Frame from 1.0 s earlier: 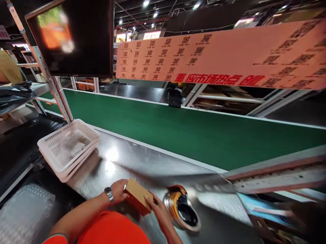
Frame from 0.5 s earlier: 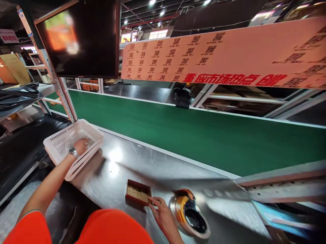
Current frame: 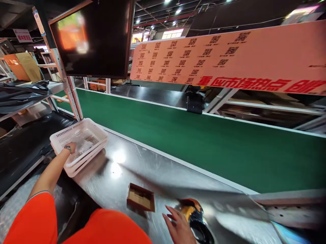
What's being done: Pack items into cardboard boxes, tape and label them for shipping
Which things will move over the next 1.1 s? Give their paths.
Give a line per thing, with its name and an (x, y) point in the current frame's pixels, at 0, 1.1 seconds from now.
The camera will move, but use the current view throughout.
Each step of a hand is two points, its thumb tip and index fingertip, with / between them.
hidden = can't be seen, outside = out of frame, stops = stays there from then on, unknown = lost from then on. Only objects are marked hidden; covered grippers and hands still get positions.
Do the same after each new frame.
small item in clear plastic bag: (77, 148) (137, 179)
left hand: (81, 144)/(77, 146) (133, 185)/(128, 191)
right hand: (164, 213)/(164, 208) (140, 183)/(141, 188)

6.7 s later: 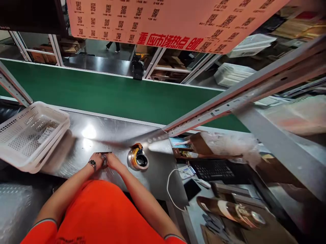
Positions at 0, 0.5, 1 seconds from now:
left hand: (102, 161)/(102, 160) (101, 162)/(104, 160) (93, 160)/(94, 154)
right hand: (107, 160)/(103, 160) (105, 161)/(106, 162) (107, 168)/(104, 162)

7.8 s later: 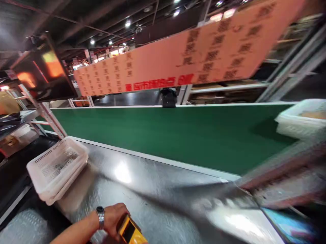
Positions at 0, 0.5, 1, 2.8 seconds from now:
small brown cardboard box: (118, 230) (114, 234) (111, 236) (123, 220)
yellow tape dispenser with tape roll: hidden hidden (113, 232) (162, 232)

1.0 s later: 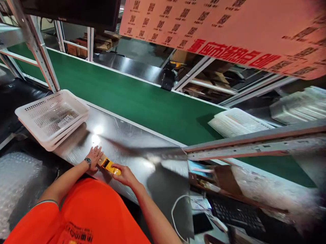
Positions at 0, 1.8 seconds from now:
small brown cardboard box: (103, 169) (115, 161)
yellow tape dispenser with tape roll: (110, 167) (141, 167)
left hand: (97, 168)/(103, 152) (106, 162)/(113, 151)

